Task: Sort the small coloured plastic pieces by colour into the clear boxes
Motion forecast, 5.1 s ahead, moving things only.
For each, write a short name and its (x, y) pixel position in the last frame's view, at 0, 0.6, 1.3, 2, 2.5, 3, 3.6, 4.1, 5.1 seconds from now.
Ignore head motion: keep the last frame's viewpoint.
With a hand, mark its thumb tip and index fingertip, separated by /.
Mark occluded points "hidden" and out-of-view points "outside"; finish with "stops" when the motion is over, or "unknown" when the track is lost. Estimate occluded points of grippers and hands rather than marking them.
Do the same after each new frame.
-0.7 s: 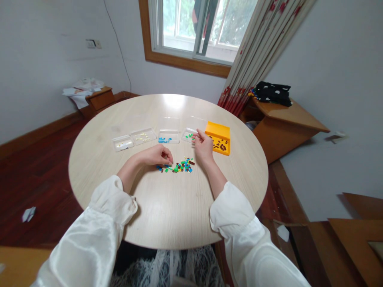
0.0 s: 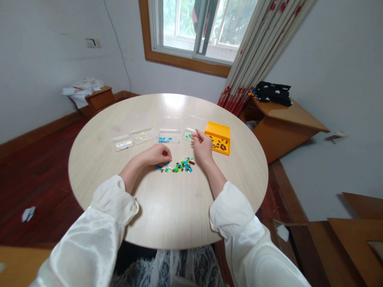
tiny green plastic piece: (171, 160) (171, 144) (173, 146) (172, 146) (180, 143) (181, 141) (183, 139) (190, 136) (200, 132)
left hand: (170, 162)/(170, 162) (173, 144)/(170, 146) (177, 147)/(172, 144) (175, 145)/(169, 144) (174, 143)/(168, 142) stops
right hand: (194, 136)/(193, 128) (181, 143)/(178, 141) (173, 147)/(173, 148) (173, 146)/(176, 149) (179, 142)/(180, 143) (181, 141)/(181, 142) (183, 139)/(182, 141) (189, 134)/(189, 143) (199, 133)/(198, 129)

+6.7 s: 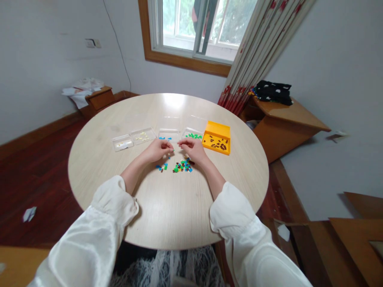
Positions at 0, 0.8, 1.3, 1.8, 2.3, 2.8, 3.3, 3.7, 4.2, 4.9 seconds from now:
small green plastic brick: (166, 167) (166, 167) (166, 167) (166, 167) (166, 167) (166, 167) (170, 158) (166, 155) (169, 153) (174, 150)
left hand: (173, 151)/(172, 152) (177, 150)/(171, 147) (176, 149)/(169, 147) (173, 146)/(168, 146) (177, 160)/(176, 161) (167, 174)/(167, 169) (172, 159)/(170, 161) (166, 157)/(166, 157) (170, 153)/(168, 155) (176, 149)/(171, 154)
right hand: (182, 145)/(177, 144) (174, 151)/(175, 151) (175, 149)/(175, 149) (195, 134)/(194, 130) (193, 136)/(192, 131) (182, 144)/(179, 142) (180, 147)/(177, 145) (177, 151)/(174, 150) stops

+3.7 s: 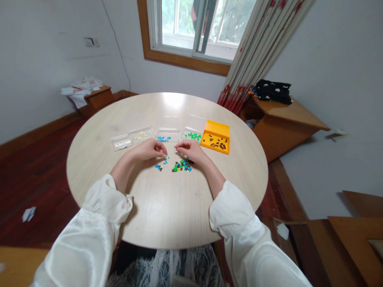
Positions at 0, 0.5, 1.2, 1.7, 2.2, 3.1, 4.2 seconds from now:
round green plastic piece: (175, 169) (175, 169) (175, 169) (175, 169) (175, 168) (175, 158) (173, 142)
small green plastic brick: (166, 155) (169, 152) (174, 149) hidden hidden hidden hidden
left hand: (165, 156)/(165, 156) (170, 152)/(167, 154) (175, 148)/(170, 154) (177, 155)/(174, 157) (177, 171)/(175, 168) (178, 164)/(175, 165) (177, 145)/(174, 148)
right hand: (177, 150)/(173, 149) (176, 151)/(173, 149) (176, 150)/(175, 148) (196, 135)/(196, 129) (194, 136)/(195, 128) (192, 137)/(192, 129) (175, 147)/(174, 144)

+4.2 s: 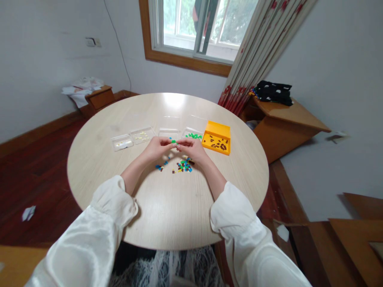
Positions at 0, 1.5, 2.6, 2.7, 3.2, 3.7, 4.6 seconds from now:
bright green plastic piece: hidden hidden hidden hidden (182, 162) (181, 162) (177, 147)
left hand: (178, 145)/(175, 149) (175, 141)/(173, 149) (171, 139)/(172, 145) (171, 139)/(171, 145) (177, 158)/(185, 160) (179, 162)/(182, 164) (175, 148)/(176, 150)
right hand: (175, 147)/(175, 144) (176, 144)/(178, 143) (194, 134)/(195, 132) (193, 135)/(194, 133) (190, 136)/(190, 135) (189, 136)/(189, 135) (179, 144)/(178, 144)

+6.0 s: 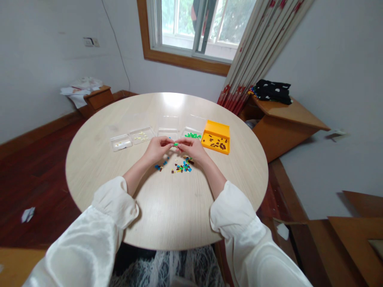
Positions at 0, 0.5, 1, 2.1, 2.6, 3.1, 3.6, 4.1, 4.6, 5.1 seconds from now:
bright green plastic piece: (176, 144) (193, 132) hidden hidden hidden hidden hidden hidden hidden hidden
small blue plastic piece: hidden hidden hidden (181, 159) (180, 157) (169, 139) hidden hidden hidden hidden
tiny cream plastic piece: hidden hidden hidden hidden hidden hidden hidden (175, 159) (176, 147) (177, 142)
left hand: (176, 145)/(174, 145) (174, 142)/(171, 143) (173, 143)/(171, 145) (178, 161)/(183, 163) (179, 159)/(180, 161) (166, 140)/(168, 140) (159, 137)/(163, 137) (160, 138)/(163, 138) (167, 138)/(168, 140) (177, 142)/(175, 147)
right hand: (175, 145)/(175, 143) (192, 135)/(192, 130) (193, 136)/(193, 130) (193, 136)/(193, 131) (192, 136)/(191, 130) (190, 138)/(188, 132) (176, 154)/(174, 154) (176, 162)/(175, 161) (176, 149)/(174, 149) (178, 143)/(177, 143)

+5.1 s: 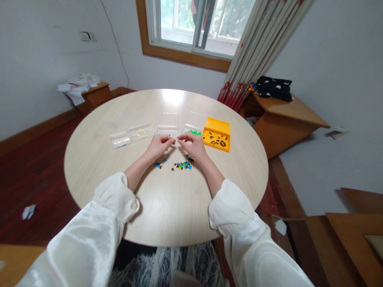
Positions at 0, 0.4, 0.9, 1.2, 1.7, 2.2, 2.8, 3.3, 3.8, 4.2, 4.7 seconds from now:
tiny cream plastic piece: (177, 140) (176, 140) (174, 141) (145, 127) hidden hidden hidden hidden hidden hidden hidden
tiny pale plastic piece: hidden hidden hidden hidden (184, 155) (183, 154) (178, 140) (176, 140) (175, 141) (169, 137) (171, 140)
left hand: (176, 139)/(175, 145) (177, 139)/(176, 146) (173, 139)/(172, 144) (145, 127)/(147, 129) (139, 131)/(140, 131) (139, 132)/(140, 131) (168, 136)/(168, 138) (179, 142)/(178, 146) (179, 141)/(176, 143) (172, 136)/(166, 144) (174, 138)/(170, 146)
right hand: (178, 140)/(177, 140) (176, 141)/(175, 140) (176, 143)/(175, 141) (182, 147)/(178, 148) (185, 155)/(185, 154) (184, 155)/(184, 157) (179, 142)/(178, 143) (177, 141)/(176, 143) (176, 141)/(174, 143) (181, 156)/(181, 156) (182, 158)/(182, 159)

